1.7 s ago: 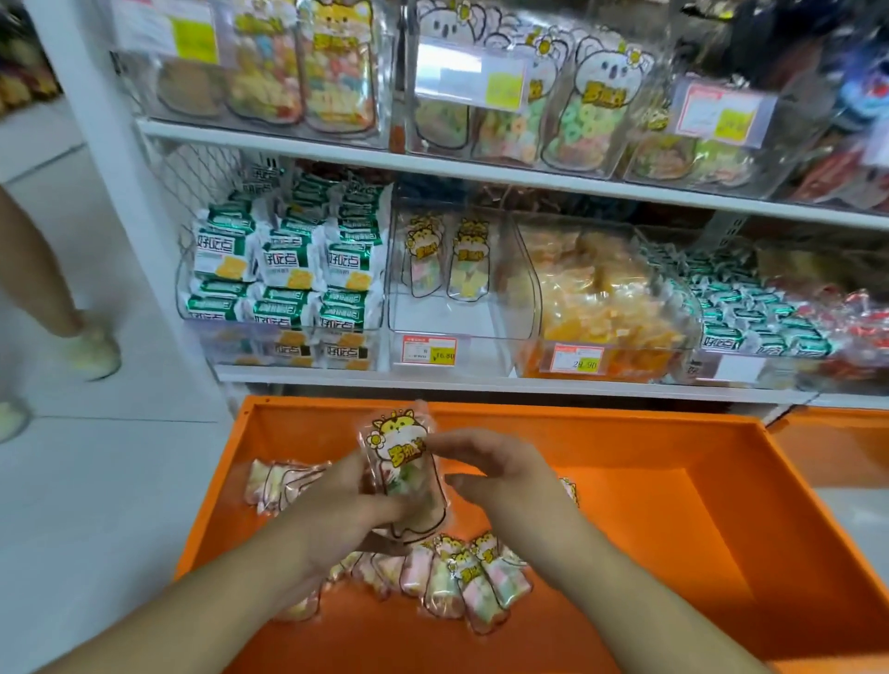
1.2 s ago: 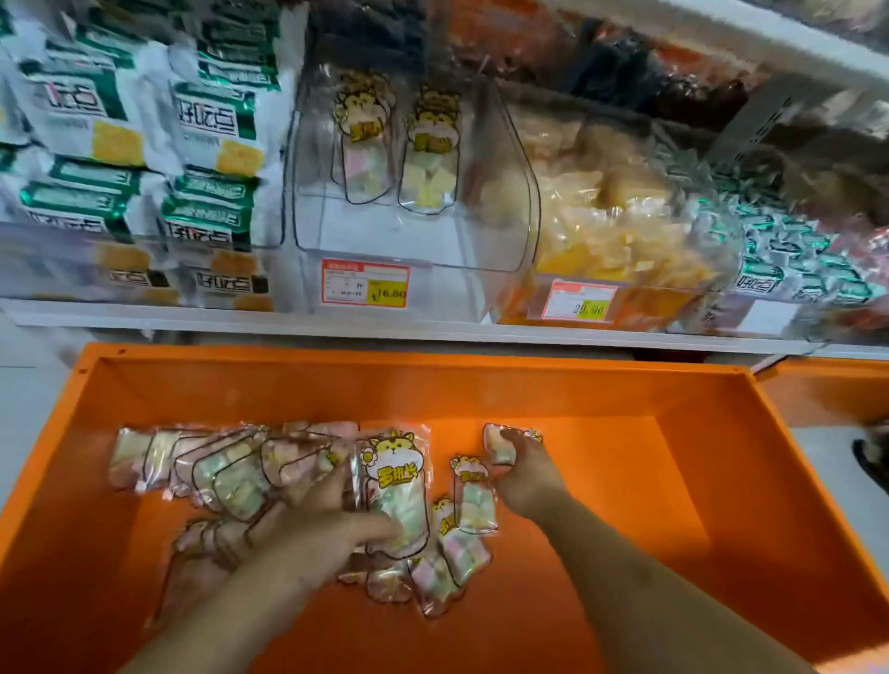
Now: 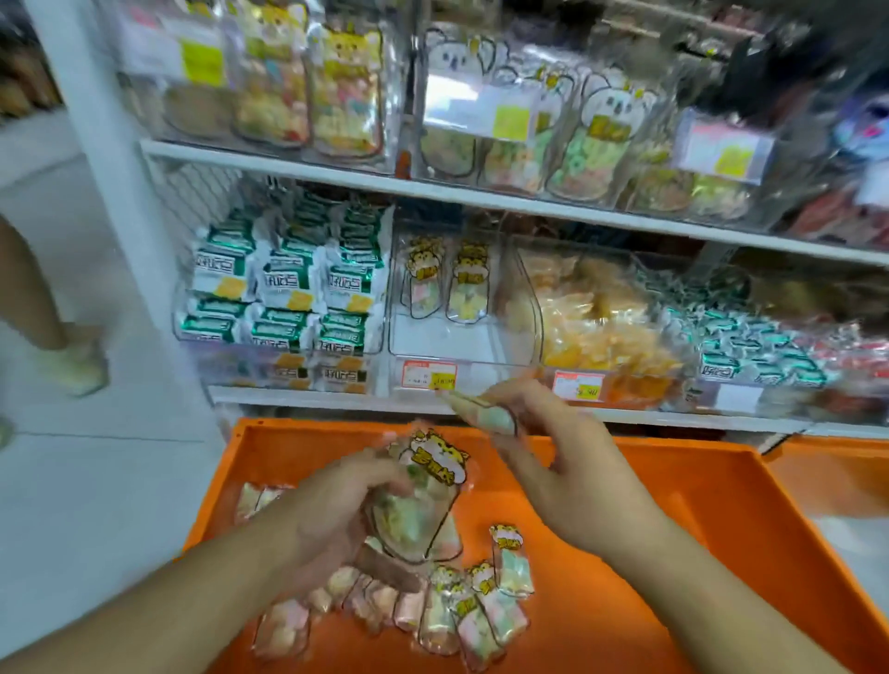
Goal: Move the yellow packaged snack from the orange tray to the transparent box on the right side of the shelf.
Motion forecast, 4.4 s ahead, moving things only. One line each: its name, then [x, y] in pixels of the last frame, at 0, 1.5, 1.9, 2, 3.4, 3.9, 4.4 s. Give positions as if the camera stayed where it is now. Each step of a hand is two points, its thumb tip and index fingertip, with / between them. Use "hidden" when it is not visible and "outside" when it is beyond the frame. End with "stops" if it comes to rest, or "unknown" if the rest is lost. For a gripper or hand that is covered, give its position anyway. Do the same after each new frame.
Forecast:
marshmallow packet stack with yellow cartoon label: [417, 497] [400, 466] [408, 436] [419, 404] [474, 296] stops
pastel marshmallow packet with yellow label: [479, 413] [428, 463] [439, 436] [450, 409] [473, 317] stops
left hand: [407, 490]/[429, 470] [445, 457]/[426, 407] [447, 414]/[417, 375] [463, 400]/[432, 333] [483, 324]/[458, 271] [476, 328]/[448, 253] [457, 333]/[470, 255]
right hand: [498, 439]/[482, 410] [444, 428]/[463, 396] [438, 404]/[459, 421] [455, 386]/[472, 392] [530, 336]/[541, 296] [528, 341]/[538, 300] [526, 348]/[539, 300]

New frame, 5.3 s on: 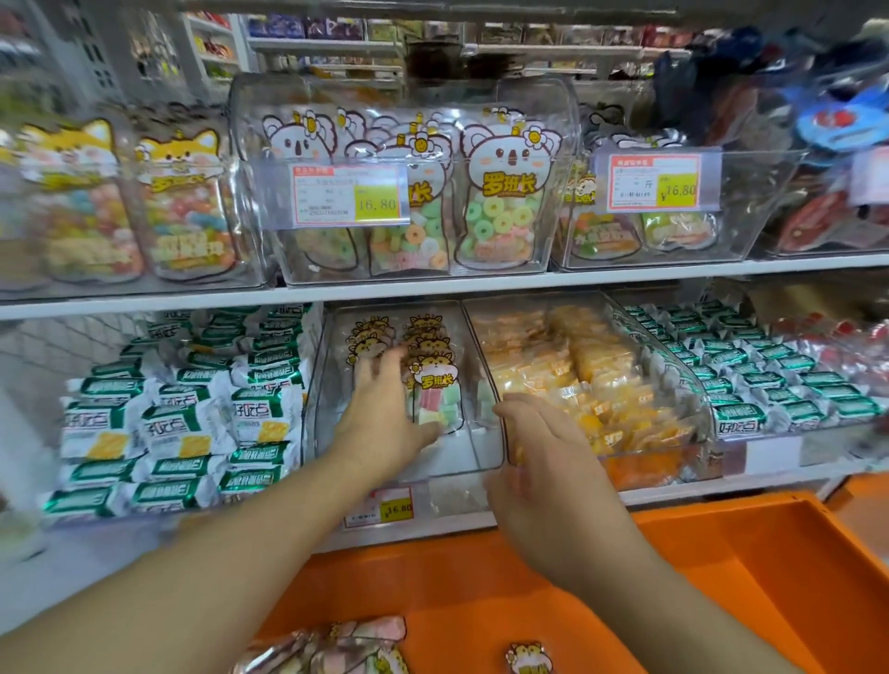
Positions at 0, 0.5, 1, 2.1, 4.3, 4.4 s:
pastel marshmallow packet with yellow label: [438, 397] [424, 414] stops
green and yellow marshmallow packet: [528, 660] [528, 660] outside [420, 648] [374, 389] [374, 390]
left hand: [445, 425]/[407, 344] outside/[405, 652] outside outside/[319, 654] unknown
right hand: [495, 470]/[491, 401] outside/[498, 622] outside/[533, 673] outside/[421, 665] [376, 378]/[371, 348] [378, 375]/[371, 343]

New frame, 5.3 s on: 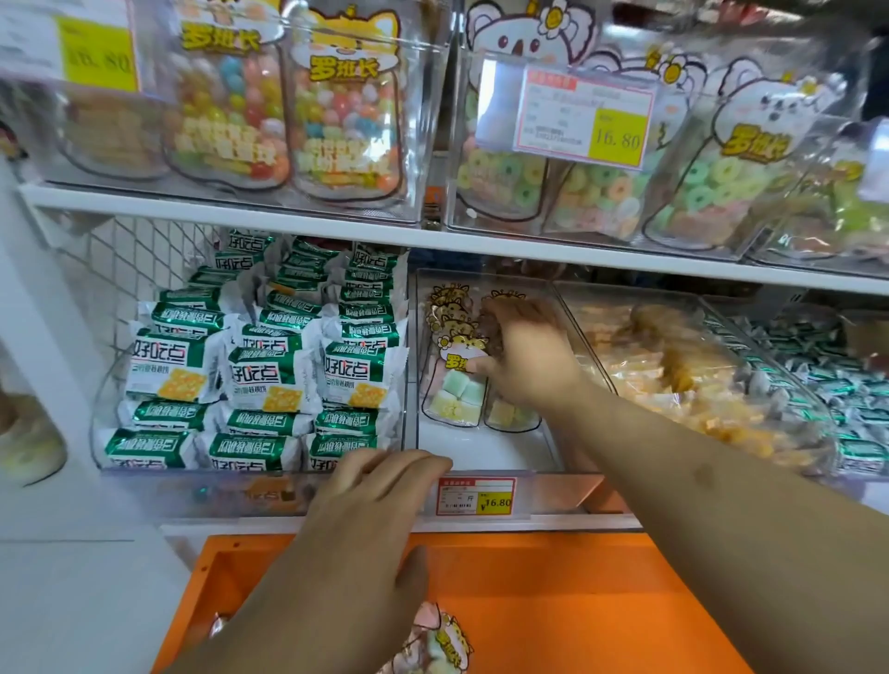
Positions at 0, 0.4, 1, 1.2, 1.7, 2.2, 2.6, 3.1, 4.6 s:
pink marshmallow packet with yellow label: hidden hidden [372, 670] [372, 670] [372, 670] outside [381, 652] outside [468, 529]
green pastel marshmallow packet: hidden hidden outside [433, 670] [413, 671] outside outside outside [499, 522]
left hand: [437, 528]/[462, 433] [454, 555]/[475, 460] outside outside/[342, 635] outside/[340, 637] outside/[404, 665] [384, 652]/[363, 655] outside [508, 536]/[490, 494]
right hand: [465, 364]/[485, 310] [499, 417]/[517, 363] outside outside/[451, 616] outside/[404, 623] outside outside/[440, 641] outside/[575, 667] [531, 523]/[578, 505]

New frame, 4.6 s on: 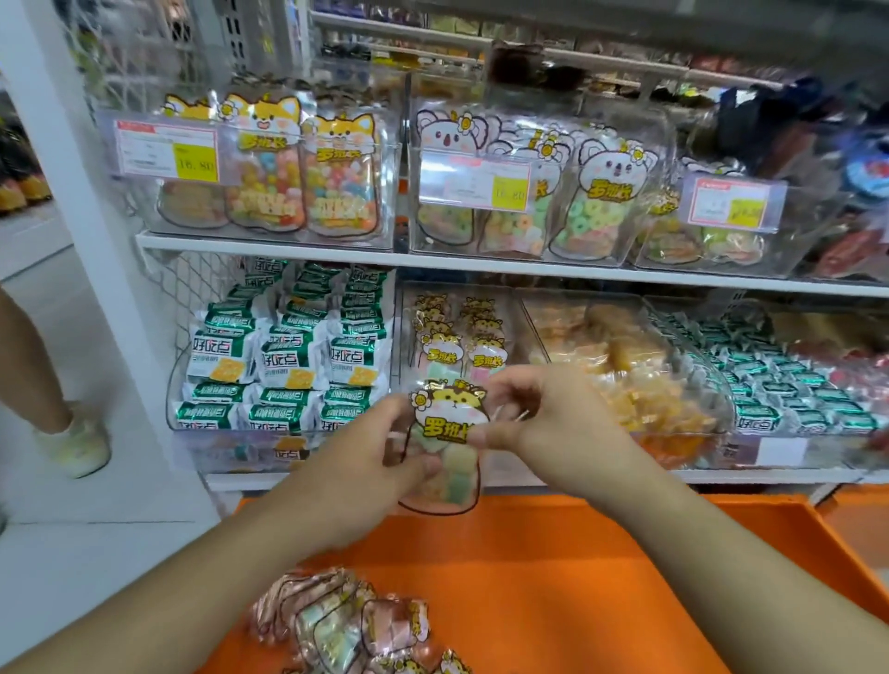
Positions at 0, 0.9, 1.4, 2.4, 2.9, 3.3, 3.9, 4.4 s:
green pastel marshmallow packet: [446, 445] [433, 386] [434, 396] [434, 382] stops
green pastel marshmallow packet: [333, 628] [333, 628] [333, 628] [340, 625] [344, 623] [357, 627] [355, 562] [382, 532]
pink marshmallow packet with yellow label: [396, 625] [396, 625] [396, 625] [396, 625] [384, 621] [394, 627] [471, 536] [464, 476]
left hand: [449, 450]/[436, 422] [405, 474]/[421, 427] [400, 475]/[422, 427] [369, 615]/[366, 576] [338, 634]/[337, 580] [345, 640]/[355, 620] [334, 604]/[360, 540] [375, 524]/[394, 508]
right hand: [466, 444]/[496, 430] [439, 376]/[453, 356] [448, 389]/[472, 350] [413, 624]/[422, 580] [372, 658]/[380, 576] [383, 672]/[391, 587] [470, 585]/[452, 539] [472, 492]/[440, 463]

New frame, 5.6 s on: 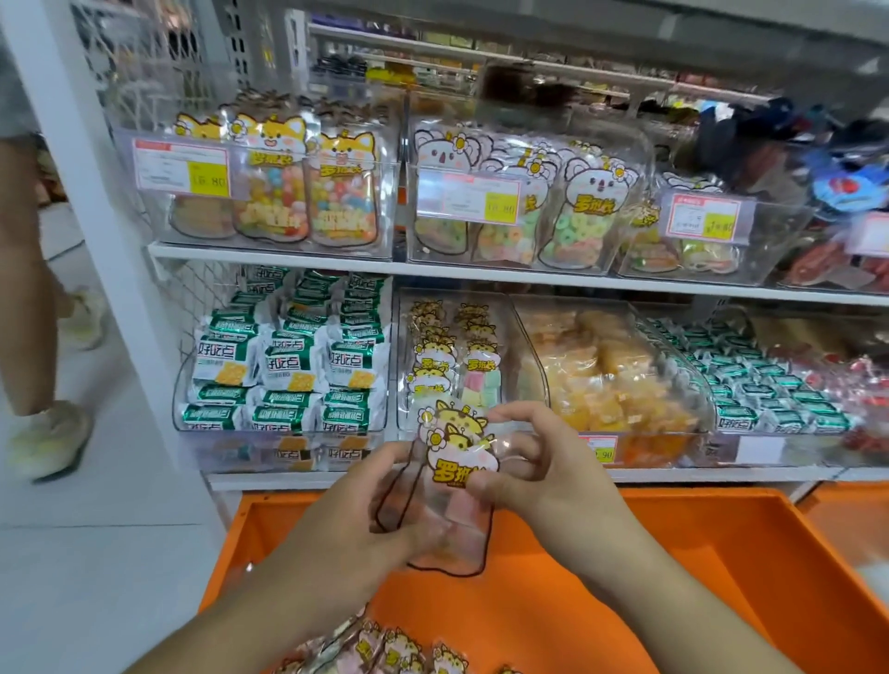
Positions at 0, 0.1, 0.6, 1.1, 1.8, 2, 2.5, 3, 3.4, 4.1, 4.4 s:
green pastel marshmallow packet: [414, 479] [422, 461] [498, 335] hidden hidden hidden hidden hidden hidden hidden hidden
pink marshmallow packet with yellow label: [456, 503] [458, 475] [500, 374] [488, 396] stops
pink and yellow marshmallow packet: outside outside outside outside outside outside outside outside outside [480, 658] [432, 667]
left hand: [453, 523]/[448, 448] [456, 496]/[455, 434] [469, 398]/[470, 345] [474, 413]/[475, 395] [487, 404]/[493, 379] [484, 403]/[494, 381] [427, 585]/[435, 575] [440, 658]/[449, 623] outside/[452, 641] [454, 669]/[448, 636] outside
right hand: [471, 486]/[481, 421] [474, 474]/[475, 395] [504, 366]/[513, 328] [498, 383]/[497, 354] [505, 380]/[500, 329] [509, 380]/[507, 334] [501, 575]/[489, 544] outside/[486, 667] outside [481, 666]/[475, 637] [462, 664]/[449, 612]

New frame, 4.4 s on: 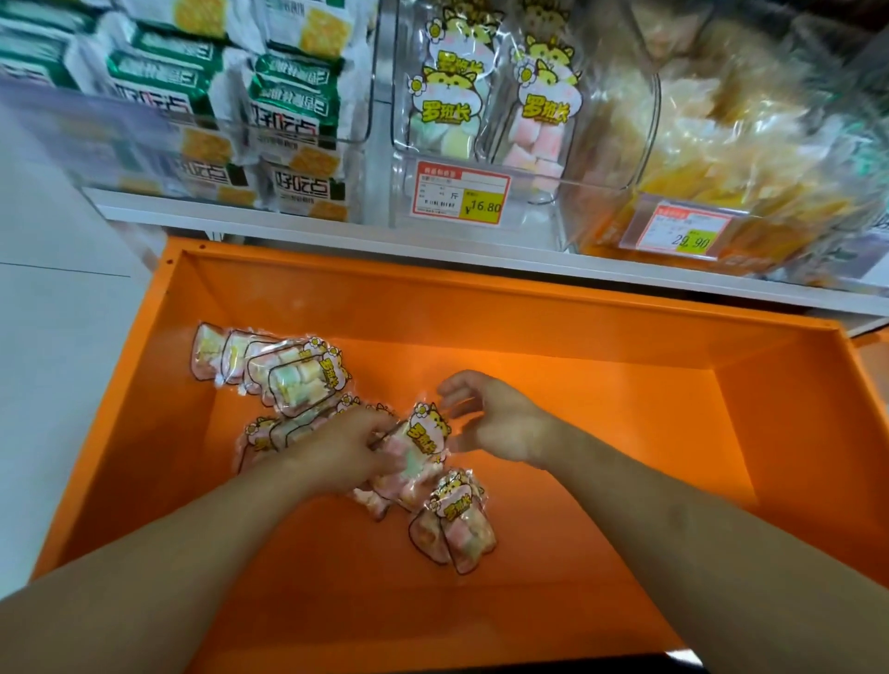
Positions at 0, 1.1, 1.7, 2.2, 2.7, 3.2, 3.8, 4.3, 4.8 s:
pink and yellow marshmallow packet: [414, 447] [411, 400] [362, 432] [375, 420] [330, 365] [397, 313] [466, 199] hidden hidden
yellow and green marshmallow packet: [464, 524] [464, 524] [446, 523] [445, 539] [492, 505] [493, 341] [506, 237] outside [577, 141]
left hand: [403, 461]/[395, 454] [421, 438]/[408, 392] [376, 456]/[362, 355] [390, 446]/[352, 351] [376, 355]/[354, 264] [493, 306]/[400, 212] [534, 255]/[462, 173] [604, 62]/outside [558, 167]/[526, 128]
right hand: [447, 447]/[438, 399] [435, 400]/[458, 370] [451, 504]/[445, 448] [465, 504]/[462, 495] [529, 389]/[526, 382] [499, 199]/[493, 189] [510, 201]/[530, 92] [624, 13]/outside [577, 141]/[595, 58]

